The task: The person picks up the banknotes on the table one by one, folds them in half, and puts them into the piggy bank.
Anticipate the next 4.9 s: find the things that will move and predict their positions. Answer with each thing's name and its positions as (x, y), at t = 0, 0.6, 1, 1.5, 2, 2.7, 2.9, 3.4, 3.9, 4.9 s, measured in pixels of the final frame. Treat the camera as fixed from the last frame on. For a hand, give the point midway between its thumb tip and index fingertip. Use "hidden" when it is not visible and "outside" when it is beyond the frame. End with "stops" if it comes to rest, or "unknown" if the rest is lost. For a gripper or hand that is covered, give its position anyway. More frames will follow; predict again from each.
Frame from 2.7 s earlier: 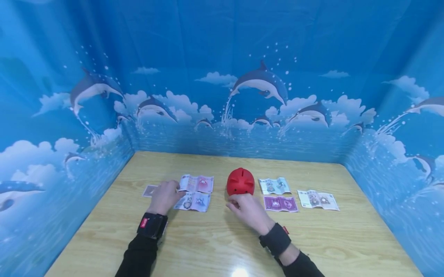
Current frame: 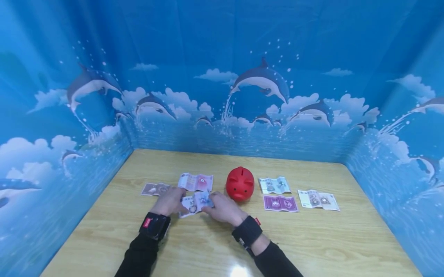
blue-lilac banknote: (196, 203) (197, 191) (194, 187) (199, 181) (202, 178) (205, 180) (205, 179) (205, 178) (203, 178) (208, 177)
left hand: (186, 207) (186, 189) (184, 180) (191, 173) (202, 174) stops
right hand: (204, 205) (209, 184) (206, 178) (210, 176) stops

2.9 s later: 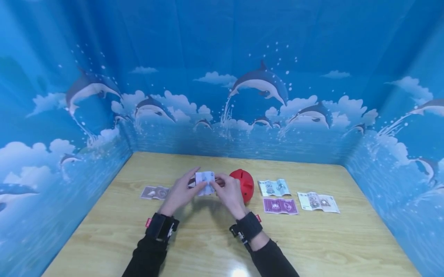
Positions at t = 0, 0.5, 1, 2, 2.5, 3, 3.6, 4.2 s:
left hand: (202, 174) (203, 175) (200, 175) (202, 177) (200, 178) (205, 180) (207, 181) (209, 182)

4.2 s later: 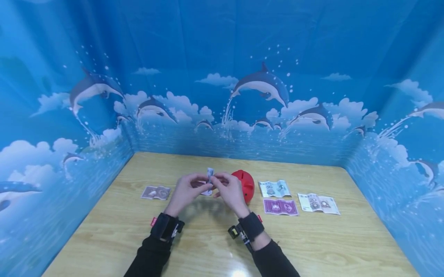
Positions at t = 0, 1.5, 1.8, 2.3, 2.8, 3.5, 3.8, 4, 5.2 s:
blue-lilac banknote: (210, 177) (211, 177) (211, 177) (212, 176) (214, 176) (215, 174) (216, 174) (217, 174) (223, 176)
left hand: (210, 182) (212, 180) (212, 179) (213, 180) (212, 181) (213, 181) (213, 182) (213, 182) (219, 185)
right hand: (209, 178) (212, 175) (212, 176) (212, 176) (211, 177) (211, 177) (212, 177) (212, 178) (218, 174)

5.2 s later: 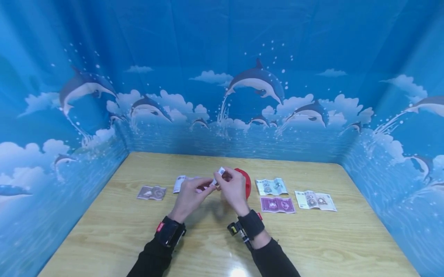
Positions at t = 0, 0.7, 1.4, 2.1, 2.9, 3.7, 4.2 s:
blue-lilac banknote: (219, 175) (219, 173) (232, 165) (238, 164) (242, 162) stops
red piggy bank: (246, 182) (246, 182) (246, 182) (246, 182) (246, 182) (236, 186) (236, 186)
left hand: (215, 185) (216, 182) (228, 173) (234, 171) (236, 171) (240, 176) (240, 179)
right hand: (214, 174) (215, 174) (227, 166) (233, 165) (237, 164) stops

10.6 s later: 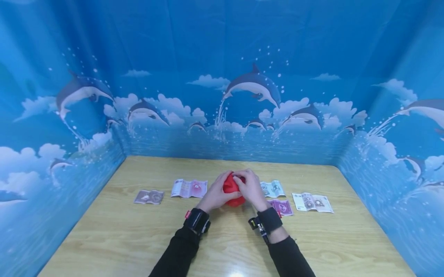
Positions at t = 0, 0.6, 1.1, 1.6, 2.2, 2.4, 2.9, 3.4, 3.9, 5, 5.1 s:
left hand: (235, 181) (236, 181) (236, 182) (234, 183) (219, 188) (213, 189) (199, 184) (188, 184) (183, 187) (186, 194) (187, 195)
right hand: (232, 175) (232, 175) (233, 176) (235, 173) (224, 177) (223, 178) (211, 187) (200, 201) (198, 202) stops

